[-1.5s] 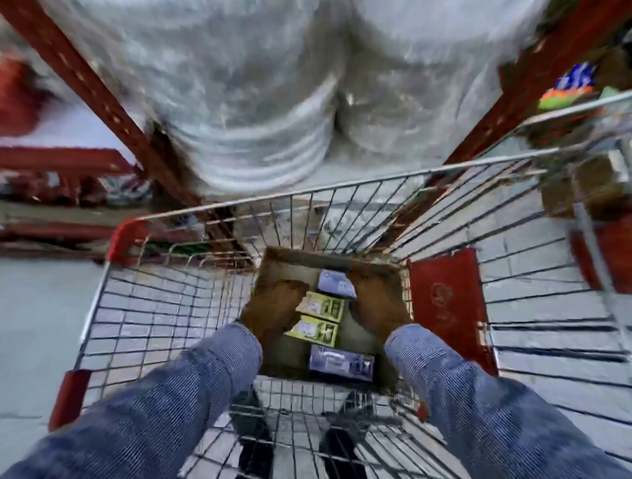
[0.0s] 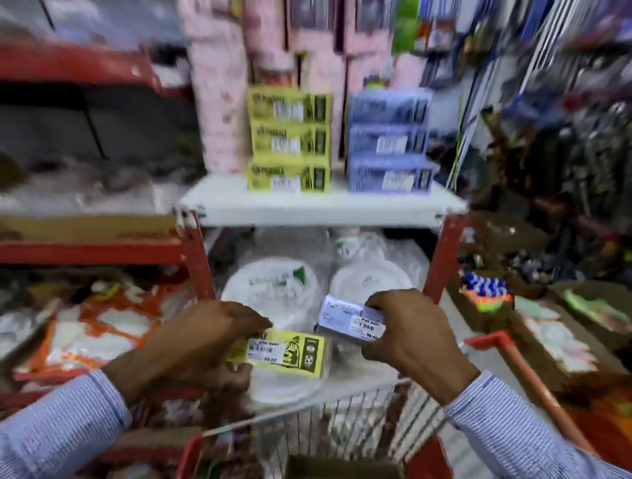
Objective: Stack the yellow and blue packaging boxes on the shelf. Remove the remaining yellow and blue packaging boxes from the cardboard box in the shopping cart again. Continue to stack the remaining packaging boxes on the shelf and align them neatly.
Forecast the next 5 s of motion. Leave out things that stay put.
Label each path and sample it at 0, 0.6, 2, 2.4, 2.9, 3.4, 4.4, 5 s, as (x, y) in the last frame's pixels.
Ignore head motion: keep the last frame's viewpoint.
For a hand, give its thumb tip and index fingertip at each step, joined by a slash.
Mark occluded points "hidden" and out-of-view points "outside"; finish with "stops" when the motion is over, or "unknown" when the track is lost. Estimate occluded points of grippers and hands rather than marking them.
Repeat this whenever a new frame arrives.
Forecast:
yellow packaging box: (276, 352) (281, 131) (292, 134) (280, 132) stops
blue packaging box: (355, 320) (414, 113) (388, 130) (399, 116) stops
yellow packaging box: outside outside outside outside outside outside (310, 414) (289, 201)
blue packaging box: outside outside outside outside outside outside (354, 460) (399, 258)
left hand: (242, 372)/(269, 329) (251, 165)/(265, 117) (281, 152)/(284, 122) (315, 216)/(320, 152) (325, 418)/(331, 373) outside (303, 436)/(307, 402) (261, 243)/(271, 181)
right hand: (366, 348)/(376, 324) (422, 151)/(429, 116) (388, 166)/(390, 134) (372, 207)/(392, 155) (375, 403)/(382, 362) outside outside/(366, 454) (413, 290)/(414, 249)

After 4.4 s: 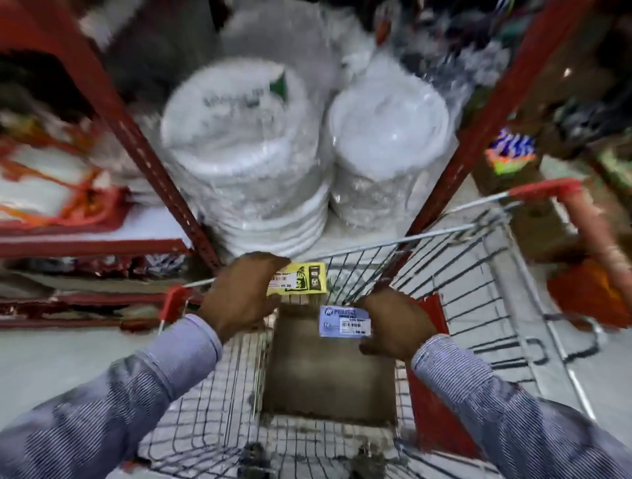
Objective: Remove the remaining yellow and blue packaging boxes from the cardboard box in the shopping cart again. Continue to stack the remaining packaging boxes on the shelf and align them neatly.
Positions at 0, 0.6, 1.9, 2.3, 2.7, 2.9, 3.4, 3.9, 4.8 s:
yellow packaging box: (294, 278) hidden hidden outside stops
right hand: (357, 348)/(360, 315) outside outside unknown

